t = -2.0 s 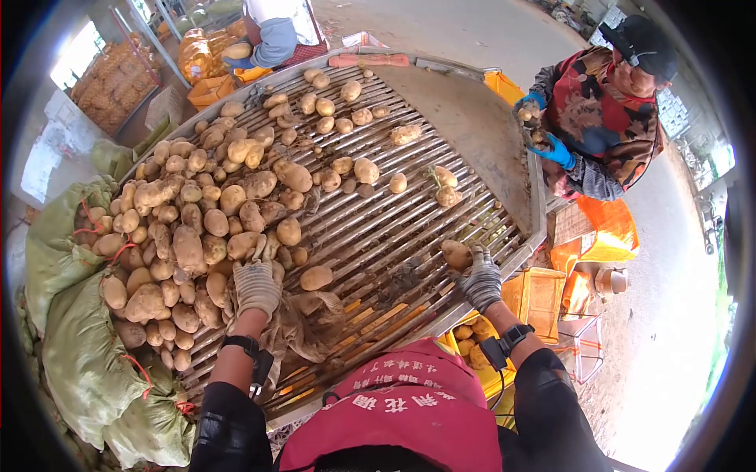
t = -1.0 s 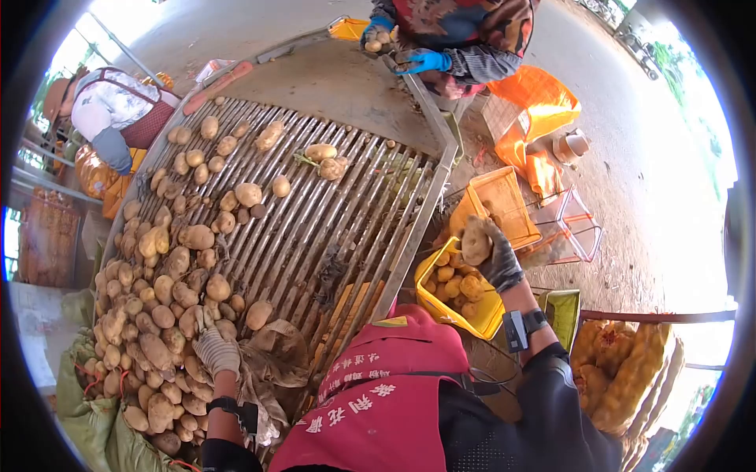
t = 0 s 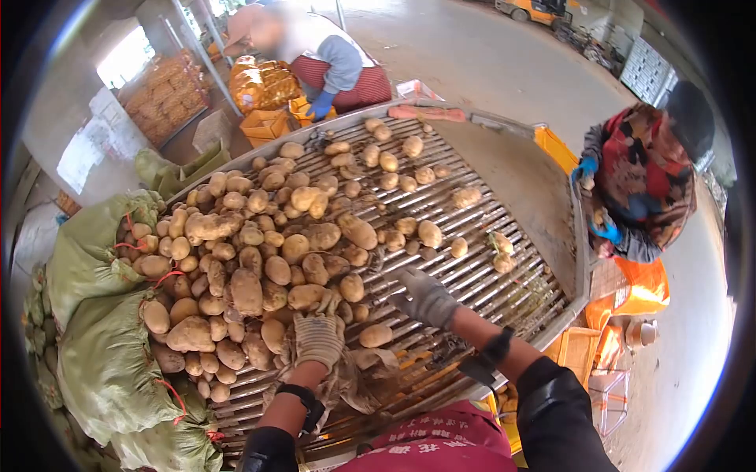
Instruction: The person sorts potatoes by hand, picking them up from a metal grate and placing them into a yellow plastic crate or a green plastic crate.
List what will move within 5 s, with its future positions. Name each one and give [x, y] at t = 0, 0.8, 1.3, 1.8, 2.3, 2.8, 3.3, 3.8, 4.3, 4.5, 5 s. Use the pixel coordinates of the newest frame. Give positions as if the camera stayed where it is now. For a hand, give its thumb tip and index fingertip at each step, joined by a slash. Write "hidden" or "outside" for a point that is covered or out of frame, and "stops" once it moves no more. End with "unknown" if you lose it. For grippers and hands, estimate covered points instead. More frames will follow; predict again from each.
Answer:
large oblong tan potato: [357, 230] [401, 270] [545, 354] hidden hidden hidden hidden hidden hidden hidden hidden
dirty brown cloth: [352, 375] [352, 375] [352, 375] [352, 375] [352, 375] [352, 375] [352, 379] [255, 423] [300, 400] [302, 404] [317, 386]
left hand: [339, 319]/[329, 312] [342, 320]/[335, 300] [333, 330]/[332, 294] [338, 327]/[325, 298] [338, 327]/[329, 312] [338, 321]/[331, 306] [326, 387]/[310, 355] [198, 432]/[174, 410] [243, 402]/[222, 379] [242, 402]/[219, 381] [236, 401]/[216, 383]
right hand: [394, 298]/[394, 277] [425, 267]/[393, 253] [564, 339]/[556, 323] [551, 369]/[547, 372] [516, 349]/[528, 337] [495, 344]/[506, 334] [499, 332]/[512, 321] [491, 357]/[495, 346] [257, 388]/[243, 364] [246, 358]/[238, 336] [300, 358]/[286, 337]

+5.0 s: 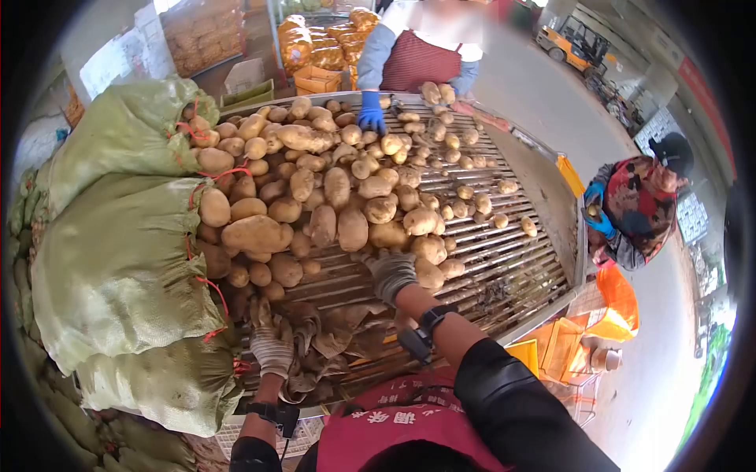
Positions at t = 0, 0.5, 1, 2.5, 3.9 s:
small round tan potato: hidden [534, 295] [530, 279] hidden hidden
left hand: [282, 322]/[264, 298] [320, 319]/[302, 299] [342, 307]/[321, 285] [341, 308]/[324, 281] [329, 309]/[315, 287]
right hand: [373, 279]/[361, 256] [451, 319]/[451, 289] [525, 287]/[529, 265] [441, 331]/[433, 307] [534, 303]/[527, 292]

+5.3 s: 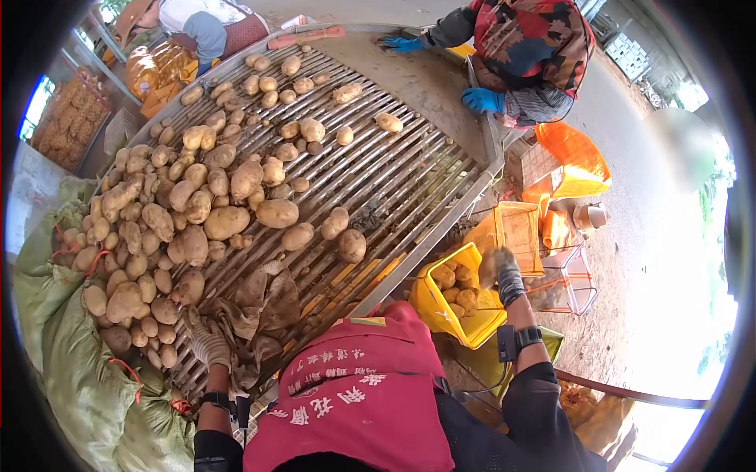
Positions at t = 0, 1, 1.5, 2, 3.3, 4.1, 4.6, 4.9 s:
plump oval potato: [278, 214] [269, 212] [389, 257] [470, 301] hidden hidden hidden hidden
large knobby tan potato: [247, 179] [247, 179] [247, 179] [247, 179] [305, 232] hidden hidden hidden
right hand: [492, 252]/[495, 245] [268, 231]/[264, 196] [397, 219]/[373, 230] [468, 294]/[465, 296] [307, 199]/[289, 216] [468, 233]/[464, 231] [235, 238]/[226, 210] [229, 242]/[221, 209]

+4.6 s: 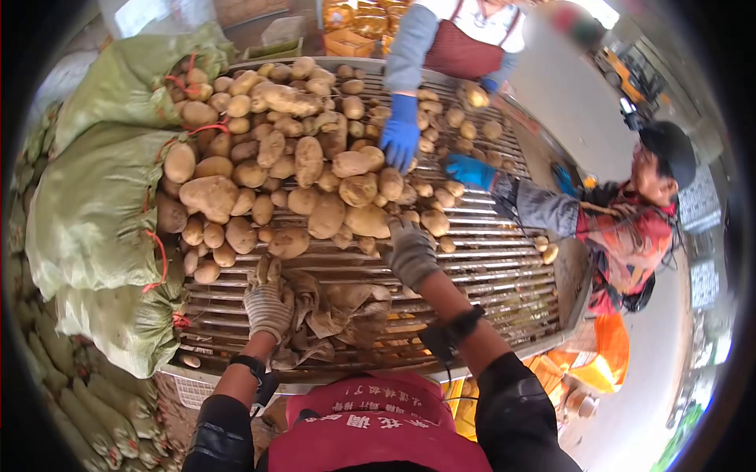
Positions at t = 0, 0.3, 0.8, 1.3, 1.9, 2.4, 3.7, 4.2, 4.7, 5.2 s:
large smooth yellowish potato: [369, 221] [362, 218] [440, 321] [478, 418] hidden hidden hidden hidden hidden hidden
rough tan potato: hidden hidden hidden hidden hidden [391, 184] [391, 184] [391, 184] [391, 184] [408, 220]
left hand: [283, 290]/[272, 259] [284, 291]/[272, 258] [287, 289]/[276, 259] [279, 280]/[271, 257] [265, 283]/[247, 260] [283, 288]/[252, 275] [289, 290]/[258, 284] [281, 290]/[252, 277] stops
right hand: [379, 249]/[389, 218] [358, 237]/[374, 205] [467, 329]/[438, 289] [505, 407]/[481, 399] [515, 381]/[506, 378] [475, 300]/[472, 289] [492, 416]/[500, 409] [455, 346]/[455, 314] [396, 208]/[404, 172] [409, 237]/[417, 213]

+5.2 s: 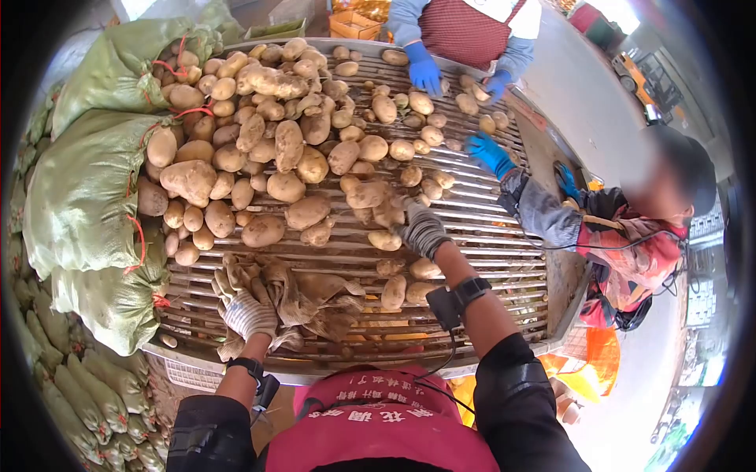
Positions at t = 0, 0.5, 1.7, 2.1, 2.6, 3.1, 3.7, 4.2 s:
rough tan potato: [389, 211] [371, 238] hidden hidden hidden hidden hidden hidden
large mud-patched potato: [263, 230] [263, 230] [263, 230] [263, 230] [263, 230] [272, 226] [402, 236] [463, 231]
right hand: [389, 229]/[400, 204] [375, 230]/[386, 219] [457, 460]/[456, 456] [470, 363]/[475, 348] [306, 256]/[302, 223] [274, 250]/[263, 217] [392, 262]/[405, 234] [411, 302]/[409, 292]

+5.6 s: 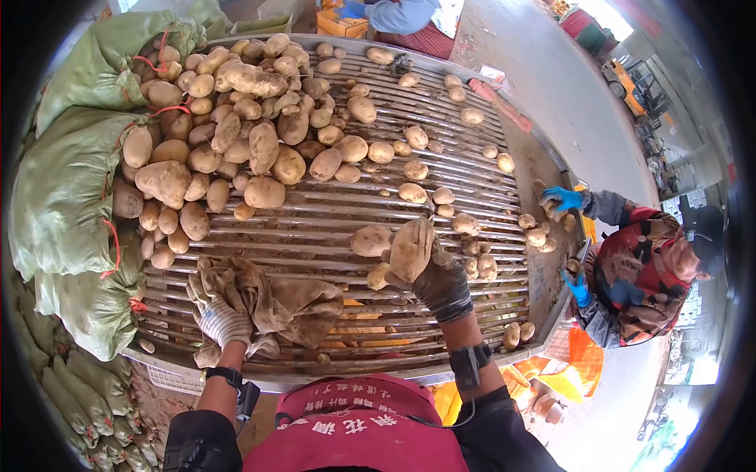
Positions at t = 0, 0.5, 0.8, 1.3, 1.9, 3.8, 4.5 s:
large mud-patched potato: [411, 248] [463, 298] [517, 392] outside hidden hidden hidden
right hand: [441, 249]/[410, 227] [482, 300]/[469, 271] [528, 391]/[523, 379] outside [427, 283]/[431, 260] [471, 444]/[465, 438] [382, 263]/[384, 244]

